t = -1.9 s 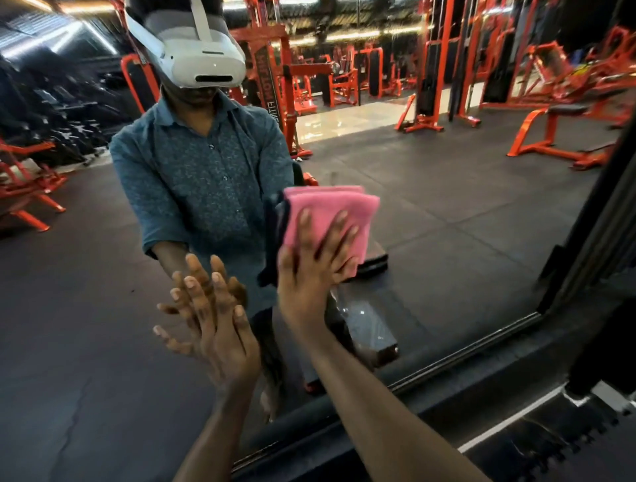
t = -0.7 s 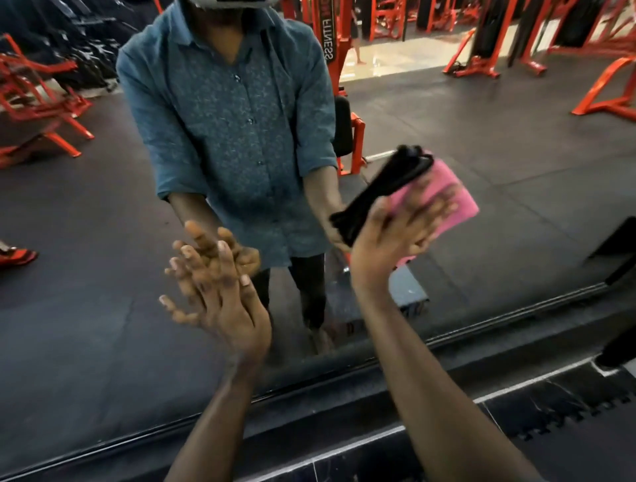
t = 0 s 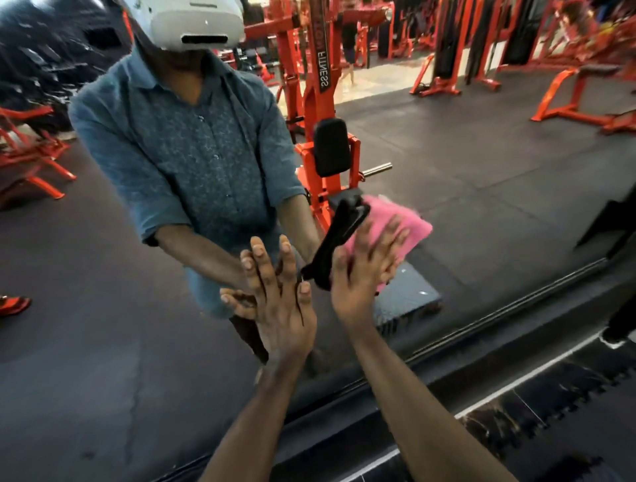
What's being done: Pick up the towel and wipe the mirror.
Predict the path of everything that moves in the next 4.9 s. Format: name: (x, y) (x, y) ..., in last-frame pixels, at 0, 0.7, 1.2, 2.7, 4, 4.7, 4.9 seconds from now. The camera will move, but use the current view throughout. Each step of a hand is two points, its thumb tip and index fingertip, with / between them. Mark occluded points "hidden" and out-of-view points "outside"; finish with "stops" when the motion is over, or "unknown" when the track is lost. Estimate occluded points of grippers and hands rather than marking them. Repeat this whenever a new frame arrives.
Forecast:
pink towel: (383, 238) (350, 254) (364, 311) (236, 340) (125, 411) (60, 446) outside
left hand: (298, 280)/(278, 244) (237, 313)/(208, 281) (201, 334)/(177, 299) outside outside outside outside
right hand: (342, 244)/(374, 214) (303, 262)/(337, 230) (350, 296)/(369, 295) (218, 317)/(261, 315) (93, 386)/(153, 372) (46, 426)/(99, 423) outside

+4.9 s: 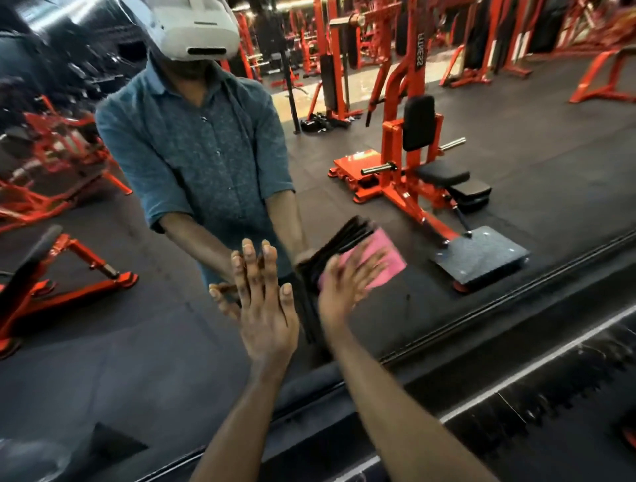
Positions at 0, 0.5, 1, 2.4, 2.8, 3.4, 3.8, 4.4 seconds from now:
pink towel: (366, 260) (437, 239) (396, 223) (191, 250) (283, 305) (239, 323) (102, 354) outside
left hand: (279, 282)/(259, 250) (283, 278)/(258, 248) (236, 302)/(209, 276) (57, 328)/outside (59, 327)/outside outside outside outside
right hand: (339, 252)/(370, 239) (423, 215)/(442, 233) (371, 208)/(398, 205) (133, 272)/(164, 225) (262, 285)/(306, 278) (207, 312)/(256, 293) (56, 391)/(60, 348) outside

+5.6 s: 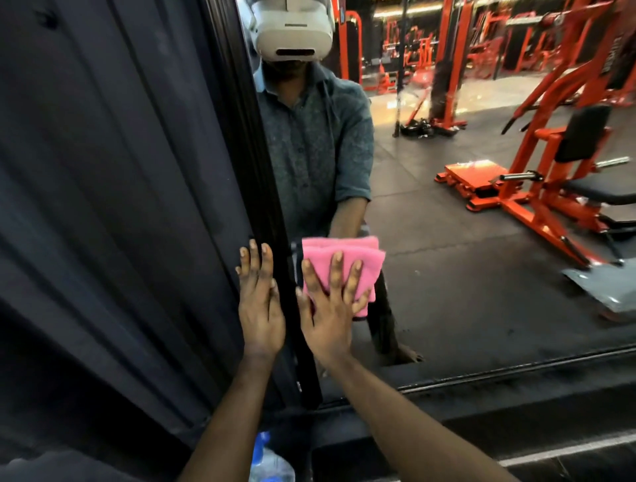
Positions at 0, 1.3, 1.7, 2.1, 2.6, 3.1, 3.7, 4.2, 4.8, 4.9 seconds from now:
pink towel: (341, 272) (488, 239) (400, 103) (386, 255) (384, 290) (375, 328) (363, 329) (355, 370) (347, 348) (349, 367)
left hand: (271, 276)/(259, 243) (285, 270)/(258, 244) (286, 271)/(259, 244) (289, 287)/(264, 261) (303, 330)/(290, 298) (304, 347)/(295, 331) (295, 353)/(294, 340) (295, 357)/(293, 344) stops
right hand: (301, 292)/(311, 261) (478, 214)/(509, 219) (330, 123)/(370, 63) (365, 274)/(360, 240) (369, 315)/(361, 278) (343, 336)/(355, 314) (329, 335)/(337, 312) (330, 377)/(329, 368) (317, 355)/(322, 339) (321, 374)/(325, 360)

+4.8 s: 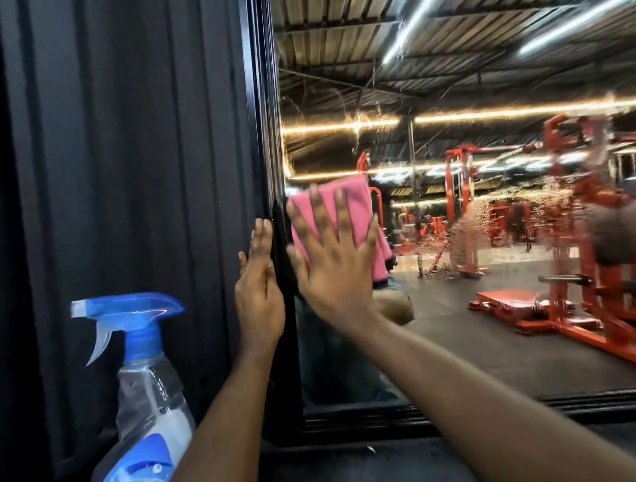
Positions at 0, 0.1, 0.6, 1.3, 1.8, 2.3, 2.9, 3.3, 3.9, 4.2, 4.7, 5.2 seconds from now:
pink towel: (338, 234) (343, 290) (352, 285) (352, 157) (372, 123) (342, 345) (384, 262) (404, 305) (371, 256) (360, 302) (424, 211) (420, 215)
left hand: (265, 269)/(260, 226) (267, 270)/(263, 226) (267, 279)/(265, 238) (264, 232)/(260, 190) (266, 233)/(261, 193) (266, 244)/(261, 207) (267, 254)/(261, 214) (267, 255)/(261, 215) (398, 278)/(372, 240) (394, 314)/(360, 279) (467, 221)/(441, 178) (467, 222)/(440, 178)
right hand: (293, 244)/(302, 199) (300, 304)/(305, 260) (310, 305)/(313, 260) (313, 181)/(314, 133) (332, 132)/(343, 83) (300, 372)/(302, 324) (338, 265)/(360, 221) (359, 322)/(370, 274) (493, 287)/(499, 248) (541, 326)/(559, 290) stops

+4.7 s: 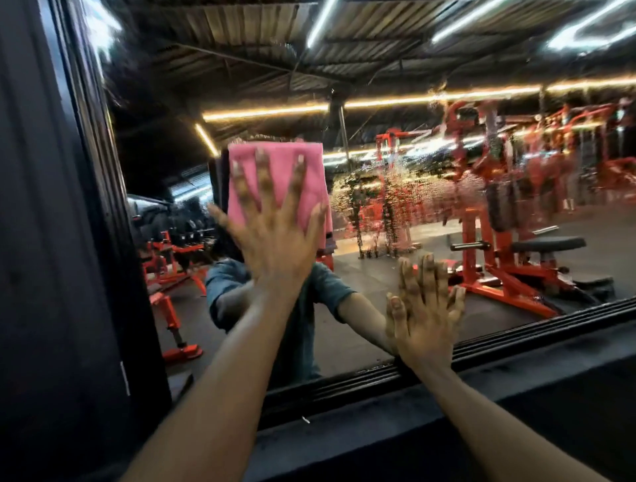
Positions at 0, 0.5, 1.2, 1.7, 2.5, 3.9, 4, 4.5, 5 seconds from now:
pink towel: (278, 196) (274, 200) (247, 219) (282, 219) (286, 154) (321, 249) (326, 254) (347, 264) (368, 319)
left hand: (321, 203)/(291, 161) (321, 204)/(290, 161) (297, 212)/(252, 177) (323, 225)/(298, 180) (333, 163)/(307, 116) (353, 250)/(323, 214) (358, 250)/(324, 218) (368, 261)/(341, 228) (389, 303)/(343, 292)
right hand: (398, 297)/(411, 262) (400, 297)/(413, 261) (398, 300)/(415, 262) (398, 300)/(412, 263) (400, 298)/(412, 262) (459, 252)/(461, 218) (462, 251)/(463, 218) (459, 253)/(468, 216) (464, 251)/(472, 214)

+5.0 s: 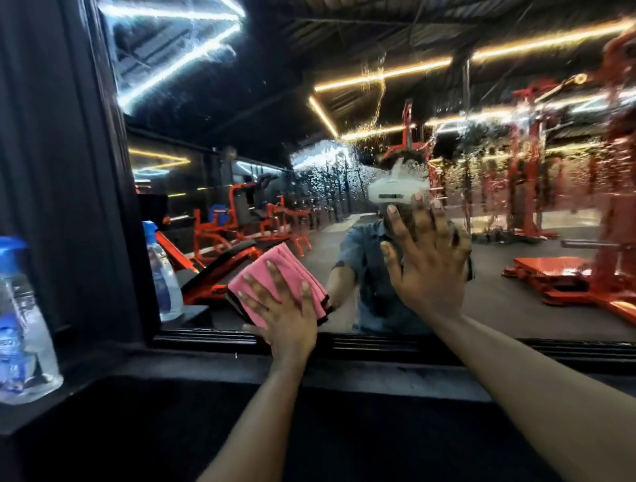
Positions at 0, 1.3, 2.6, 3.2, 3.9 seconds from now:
pink towel: (278, 290) (315, 126) (314, 121) (318, 184) (312, 189)
left hand: (302, 281)/(264, 264) (348, 130)/(330, 90) (351, 120)/(322, 85) (345, 195)/(330, 156) (346, 196)/(324, 159)

